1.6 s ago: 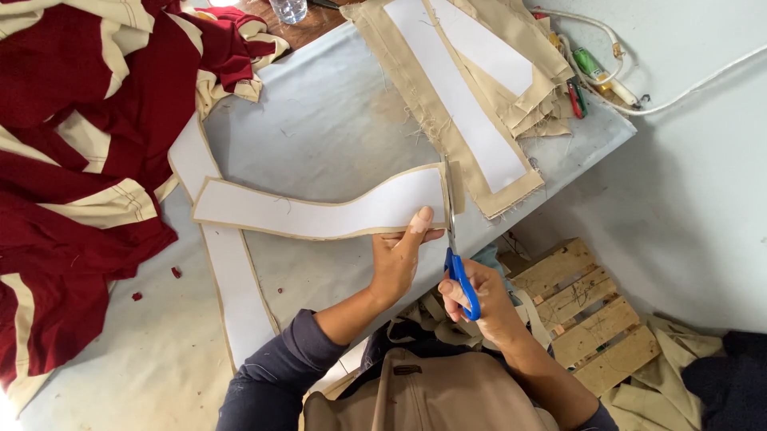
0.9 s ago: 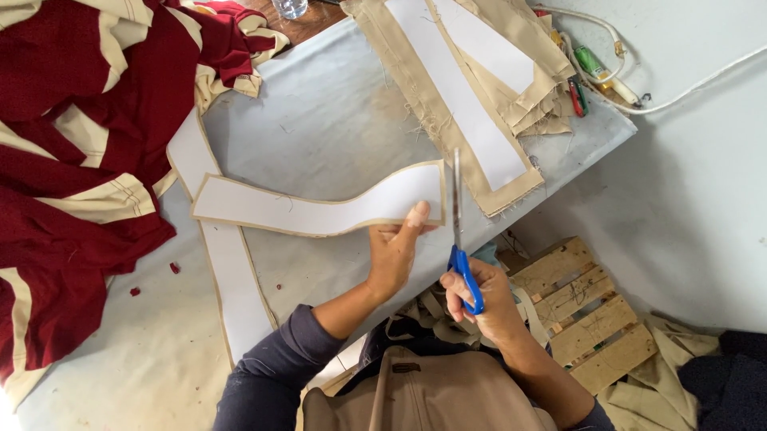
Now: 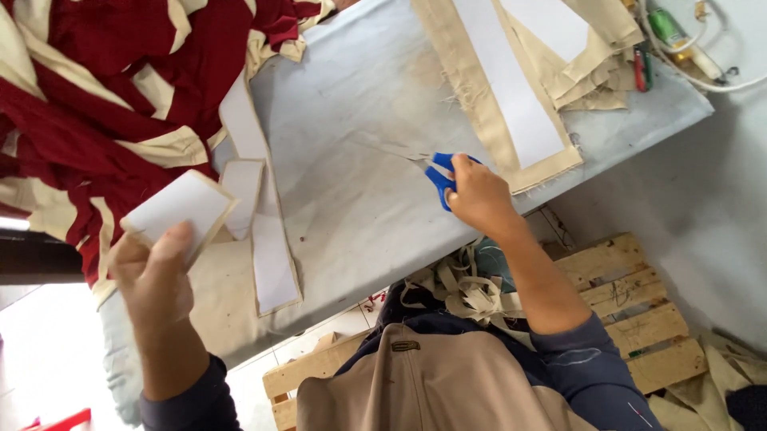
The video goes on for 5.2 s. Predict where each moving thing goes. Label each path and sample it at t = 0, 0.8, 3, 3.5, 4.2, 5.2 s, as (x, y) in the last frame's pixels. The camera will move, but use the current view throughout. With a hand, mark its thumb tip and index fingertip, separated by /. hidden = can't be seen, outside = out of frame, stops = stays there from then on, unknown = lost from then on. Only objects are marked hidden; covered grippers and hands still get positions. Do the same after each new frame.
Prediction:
blue-handled scissors: (428, 164) (460, 273) (475, 270) (476, 266) (552, 264) (537, 266)
white collar strip with narrow beige edging: (234, 215) (327, 198) hidden (256, 164) (236, 166) (236, 166)
left hand: (183, 227)/(185, 242) (384, 172)/(411, 176) unknown
right hand: (450, 189)/(457, 174) (456, 316)/(459, 306) (469, 303)/(476, 312) (469, 297)/(476, 306) (524, 284)/(523, 292) (515, 290)/(512, 298)

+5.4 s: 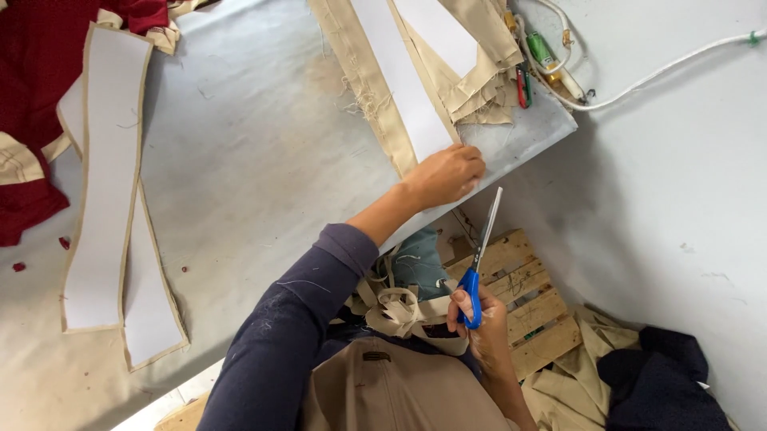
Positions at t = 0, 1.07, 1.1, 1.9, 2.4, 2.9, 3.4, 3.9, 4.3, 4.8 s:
frayed beige fabric strip with white interfacing: (399, 74) (399, 74) (399, 74) (399, 74) (399, 74) (399, 74) (416, 74) (401, 81) stops
left hand: (479, 179)/(480, 179) (385, 115)/(376, 105) (385, 115)/(378, 105) (396, 125)/(386, 138) (411, 158)/(417, 154) (438, 144)/(458, 144) (436, 136)/(425, 138) (415, 173)/(417, 146) (413, 184)/(419, 150) (397, 160)/(396, 122)

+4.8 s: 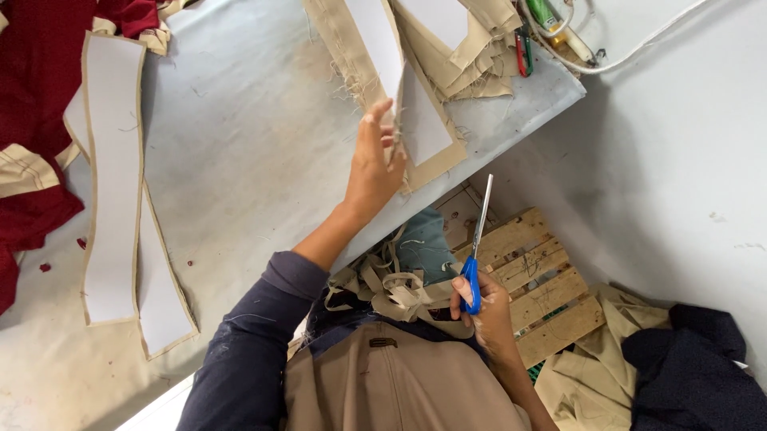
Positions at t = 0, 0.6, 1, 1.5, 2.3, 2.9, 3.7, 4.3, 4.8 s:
blue-handled scissors: (473, 257) (471, 258) (470, 255) (471, 253) (394, 274) (392, 253) (388, 242) (401, 244) (397, 241)
frayed beige fabric strip with white interfacing: (381, 60) (223, 40) (272, 70) (291, 37) (267, 86) (278, 99) (289, 82) (296, 83) (313, 96)
left hand: (395, 147)/(389, 107) (243, 117)/(241, 75) (289, 168)/(242, 135) (272, 95)/(269, 58) (296, 173)/(293, 139) (315, 185)/(297, 137) (323, 180)/(308, 135) (327, 184)/(309, 139) (343, 195)/(329, 147)
right hand: (455, 277)/(454, 287) (453, 279)/(453, 300) (453, 281)/(454, 292) (455, 278)/(457, 291) (391, 309)/(389, 309) (388, 286)/(388, 287) (384, 271)/(387, 280) (394, 276)/(403, 284) (392, 274)/(398, 282)

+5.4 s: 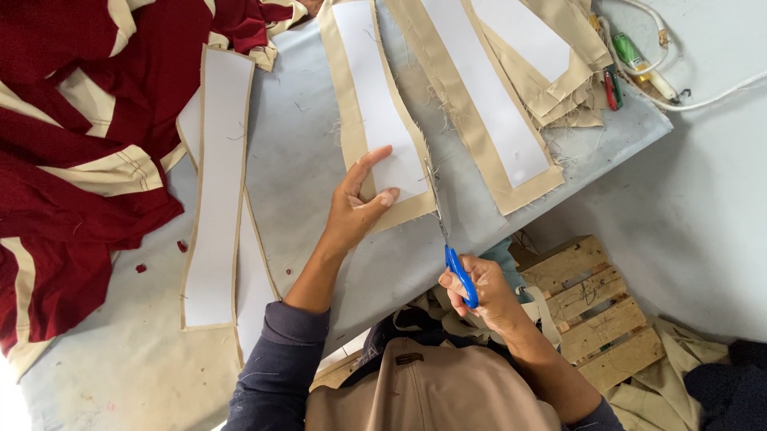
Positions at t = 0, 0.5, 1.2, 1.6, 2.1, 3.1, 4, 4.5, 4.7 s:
frayed beige fabric strip with white interfacing: (375, 101) (389, 112) (393, 114) (392, 116) (396, 137) (394, 139) (391, 141) (401, 154) (400, 153)
left hand: (398, 194)/(388, 148) (412, 210)/(409, 158) (415, 217)/(414, 163) (399, 201)/(400, 167) (405, 208)/(404, 153) (398, 204)/(396, 150) (397, 194)/(397, 161) (408, 203)/(405, 156) (404, 209)/(402, 167)

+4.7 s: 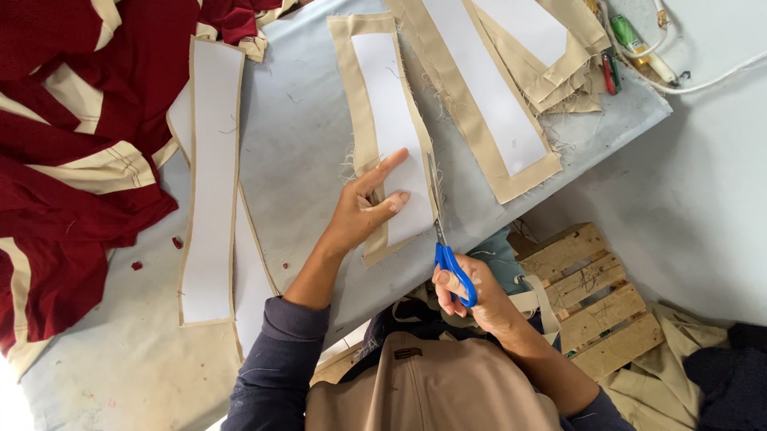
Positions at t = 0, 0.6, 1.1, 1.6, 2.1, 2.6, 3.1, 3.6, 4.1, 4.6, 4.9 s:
frayed beige fabric strip with white interfacing: (395, 145) (396, 146) (384, 148) (398, 170) (399, 170) (399, 170) (392, 171) (413, 190) (412, 190) (420, 204) (425, 205)
left hand: (400, 201)/(397, 159) (400, 201)/(397, 157) (372, 167)/(367, 129) (400, 191)/(384, 135) (402, 193)/(386, 136) (402, 193)/(384, 135) (392, 187)/(383, 144) (407, 203)/(402, 144) (405, 198)/(400, 141) (413, 205)/(415, 159) (414, 211)/(414, 155)
right hand: (434, 273)/(438, 285) (431, 273)/(443, 292) (431, 281)/(448, 296) (439, 288)/(442, 291) (437, 283)/(439, 292) (433, 282)/(442, 296) (430, 285)/(442, 297) (438, 276)/(437, 287) stops

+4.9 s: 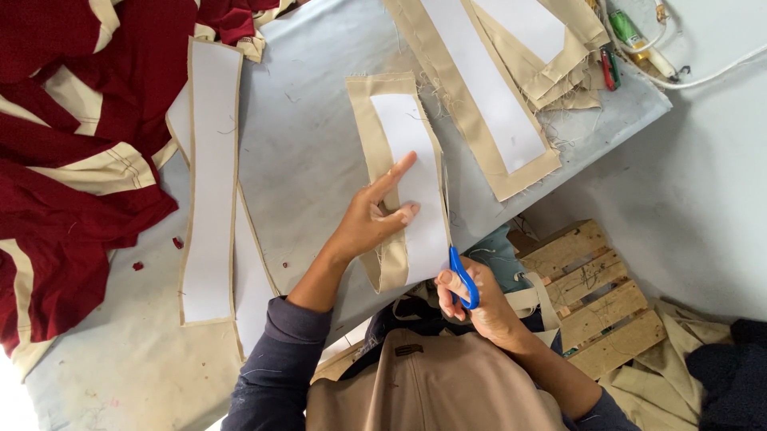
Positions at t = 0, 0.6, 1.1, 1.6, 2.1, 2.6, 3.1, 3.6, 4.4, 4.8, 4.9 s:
blue-handled scissors: (452, 248) (451, 249) (444, 254) (449, 250) (448, 251) (440, 251) (451, 248) (449, 250) (438, 259) stops
frayed beige fabric strip with white interfacing: (423, 205) (423, 204) (405, 207) (419, 228) (418, 229) (405, 232) (422, 241) (423, 242) (400, 242) (408, 231) (408, 232)
left hand: (413, 211)/(412, 155) (414, 208)/(413, 151) (395, 187)/(390, 142) (404, 212)/(403, 150) (404, 211)/(401, 146) (393, 182)/(397, 156) (411, 209)/(408, 149) (408, 207)/(406, 146) (377, 180)/(377, 151) (383, 185)/(379, 137) (382, 185)/(378, 137)
right hand: (437, 272)/(437, 282) (434, 273)/(439, 287) (429, 280)/(436, 291) (436, 276)/(438, 286) (433, 275)/(440, 289) (428, 278)/(439, 293) (435, 273)/(437, 281) (431, 273)/(435, 284) (427, 287)/(439, 297) stops

